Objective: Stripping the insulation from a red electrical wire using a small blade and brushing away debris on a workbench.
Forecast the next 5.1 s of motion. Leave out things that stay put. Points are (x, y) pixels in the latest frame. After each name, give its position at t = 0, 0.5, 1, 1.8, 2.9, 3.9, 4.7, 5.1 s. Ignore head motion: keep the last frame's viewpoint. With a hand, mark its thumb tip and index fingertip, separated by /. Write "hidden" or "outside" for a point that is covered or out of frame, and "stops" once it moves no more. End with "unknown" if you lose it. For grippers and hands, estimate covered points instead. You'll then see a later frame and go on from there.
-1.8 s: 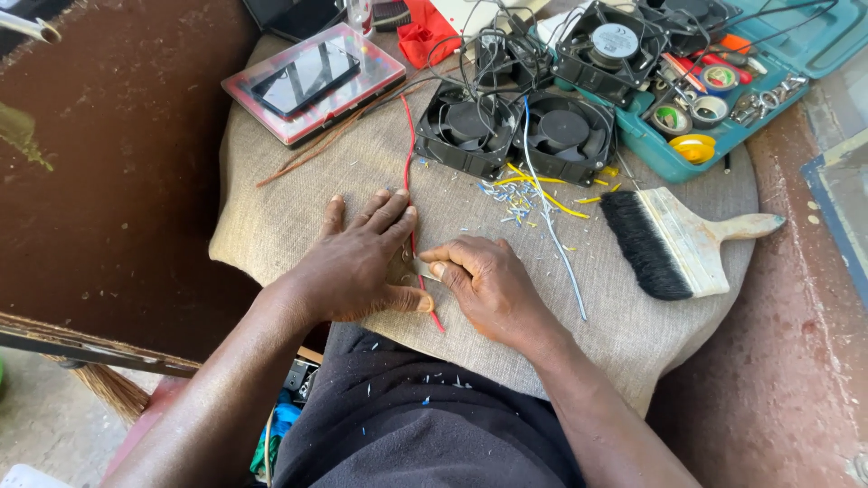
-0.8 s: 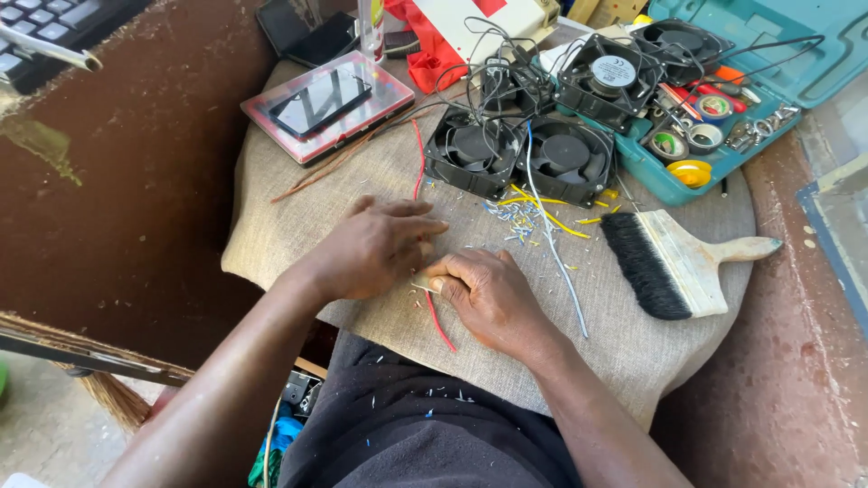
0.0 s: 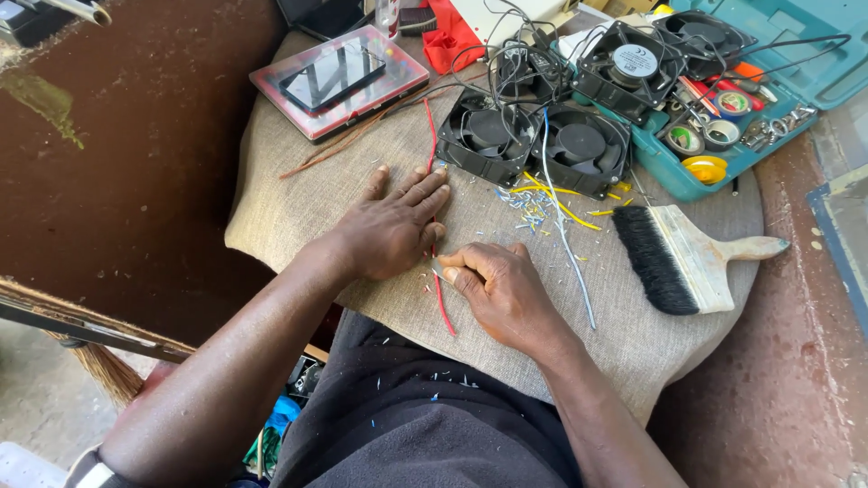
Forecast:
red electrical wire: (433, 220) (431, 219) (432, 219) (431, 221) (431, 219) (430, 216) (429, 200) (428, 205)
small metal blade: (439, 270) (439, 287) (435, 269) (438, 290) (433, 271) (462, 310) (436, 257) (435, 255)
left hand: (447, 227)/(451, 189) (447, 228)/(450, 190) (445, 229)/(449, 190) (445, 227)/(449, 191) (445, 230)/(449, 192) (444, 228)/(449, 191) (438, 224)/(441, 211) (436, 234)/(437, 211)
right hand: (444, 265)/(439, 272) (451, 286)/(445, 292) (444, 262)/(436, 263) (446, 285)/(438, 290) (445, 266)/(433, 264) (470, 311)/(454, 307) (448, 250)/(438, 253) (446, 251)/(438, 254)

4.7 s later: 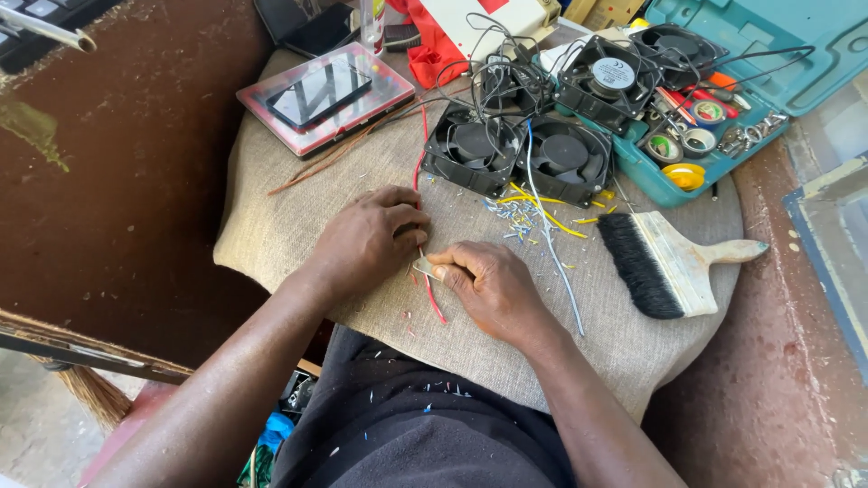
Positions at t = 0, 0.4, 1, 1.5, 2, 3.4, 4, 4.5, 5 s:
small metal blade: (426, 267) (425, 265) (425, 294) (423, 277) (424, 276) (452, 286) (429, 285) (433, 293) (438, 304)
right hand: (438, 260)/(428, 263) (435, 262)/(428, 264) (434, 287)/(430, 292) (433, 274)/(428, 273) (436, 273)/(429, 281) (463, 283)/(443, 286) (434, 279)/(429, 283) (438, 288)/(439, 298) (449, 299)/(436, 302)

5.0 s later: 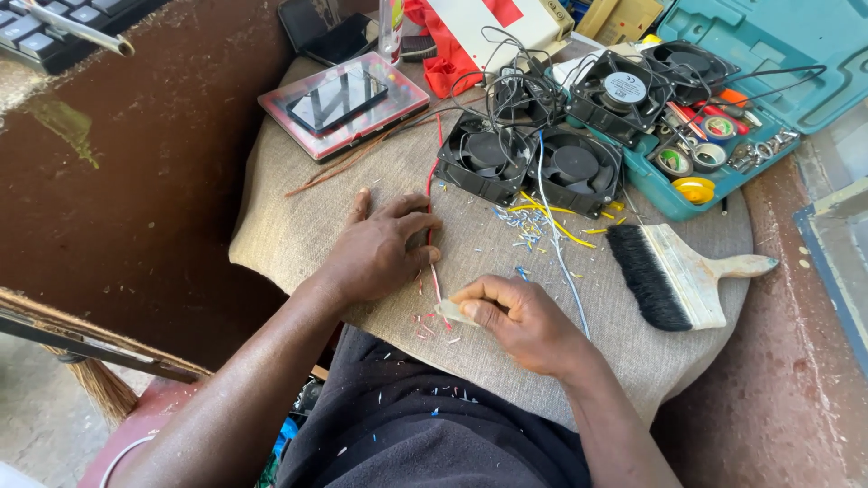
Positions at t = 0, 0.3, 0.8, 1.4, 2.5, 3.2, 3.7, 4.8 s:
small metal blade: (449, 310) (438, 284) (445, 299) (447, 318) (455, 338) (448, 319) stops
left hand: (448, 256)/(439, 224) (447, 256)/(439, 224) (446, 255)/(438, 224) (448, 254)/(439, 223) (446, 256)/(441, 223) (450, 269)/(442, 234) stops
right hand: (461, 305)/(448, 308) (447, 283)/(439, 279) (452, 295)/(445, 300) (455, 315)/(447, 317) (460, 333)/(452, 340) (459, 316)/(446, 313) (460, 325)/(447, 325) (455, 319)/(448, 327)

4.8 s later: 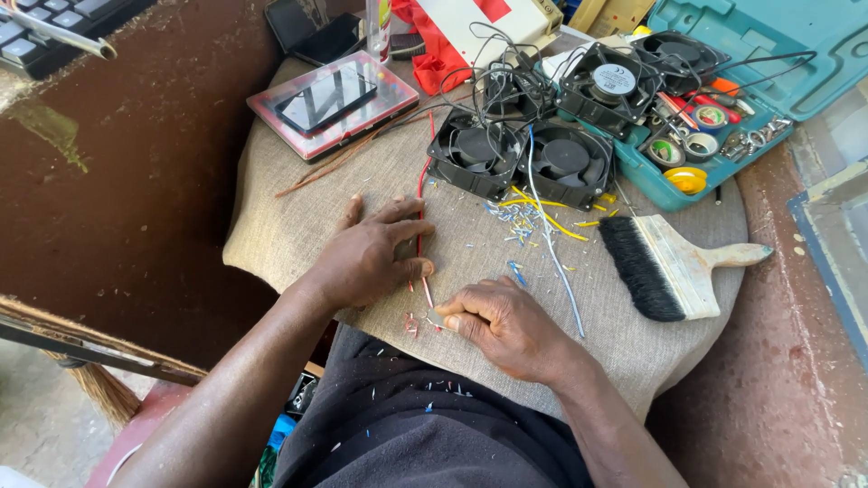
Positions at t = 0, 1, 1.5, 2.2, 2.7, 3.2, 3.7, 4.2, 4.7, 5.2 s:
small metal blade: (437, 317) (489, 301) (461, 294) (424, 269) (419, 267) (425, 273) (432, 292) (424, 287) (420, 289) (429, 300)
left hand: (440, 266)/(431, 225) (386, 258)/(411, 237) (436, 315)/(425, 249) (437, 326)/(420, 239) (437, 325)/(419, 243) (434, 321)/(418, 243) (438, 320)/(419, 243) (438, 330)/(418, 245) (450, 339)/(418, 248) (452, 343)/(418, 246)
right hand: (444, 312)/(438, 319) (505, 309)/(494, 296) (473, 301)/(465, 286) (431, 272)/(422, 260) (427, 264)/(418, 260) (431, 264)/(422, 273) (442, 283)/(426, 290) (431, 280)/(417, 277) (428, 282)/(419, 281) (435, 292)/(427, 300)

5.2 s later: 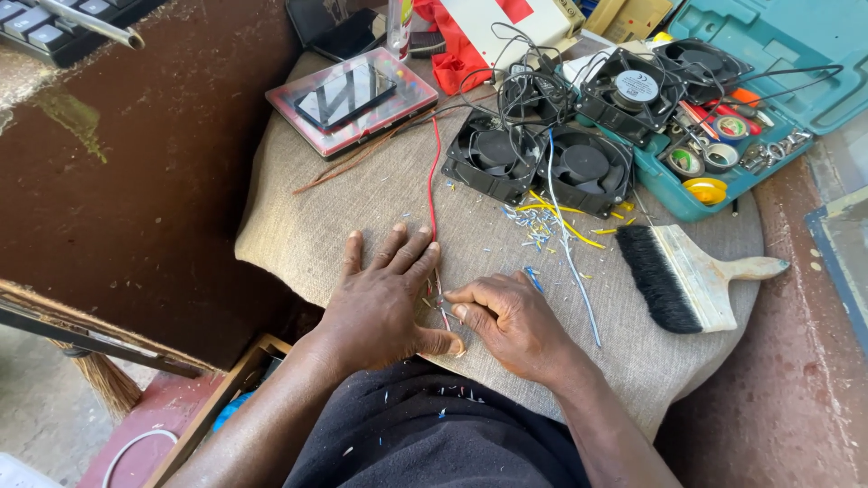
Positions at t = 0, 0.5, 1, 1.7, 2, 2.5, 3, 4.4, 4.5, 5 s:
small metal blade: (446, 305) (450, 313) (447, 316) (444, 312) (445, 315) (451, 324) (473, 318) (491, 287) (497, 289) (532, 267)
left hand: (468, 349)/(435, 250) (469, 349)/(437, 251) (464, 352)/(436, 252) (459, 357)/(434, 251) (462, 354)/(435, 251) (459, 353)/(437, 252) (455, 363)/(436, 253) (491, 298)/(485, 269) (485, 288)/(489, 285) (465, 310)/(461, 300)
right hand: (453, 298)/(444, 305) (459, 301)/(445, 309) (454, 311)/(444, 316) (456, 309)/(444, 304) (453, 311)/(442, 308) (458, 315)/(449, 326) (493, 315)/(470, 309) (504, 307)/(499, 267) (504, 305)/(500, 268) (536, 288)/(542, 249)

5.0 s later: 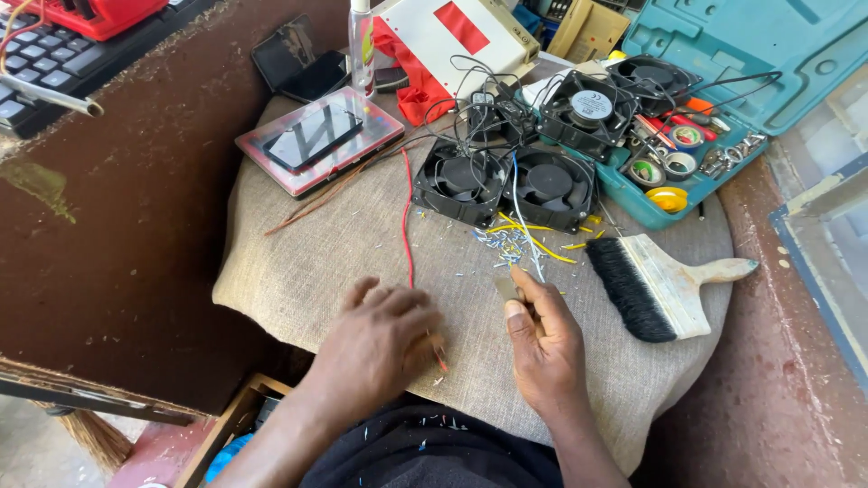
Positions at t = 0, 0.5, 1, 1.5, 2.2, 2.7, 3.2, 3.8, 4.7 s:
red electrical wire: (411, 264) (423, 285) (427, 292) (430, 294) (428, 294) (427, 295) (428, 296) (426, 294) (429, 300)
small metal blade: (507, 289) (498, 296) (505, 296) (458, 312) (423, 289) (426, 291) (428, 294) (433, 300) (432, 303)
left hand: (443, 337)/(439, 327) (445, 405)/(458, 392) (413, 302)/(428, 283) (457, 358)/(424, 264) (463, 364)/(422, 264) (464, 361)/(421, 263) (461, 364)/(421, 261) stops
right hand: (512, 309)/(516, 270) (502, 312)/(500, 287) (512, 310)/(507, 299) (469, 315)/(457, 308) (435, 283)/(423, 280) (435, 284)/(424, 290) (438, 290)/(427, 292) (440, 298)/(429, 299) (444, 308)/(431, 291)

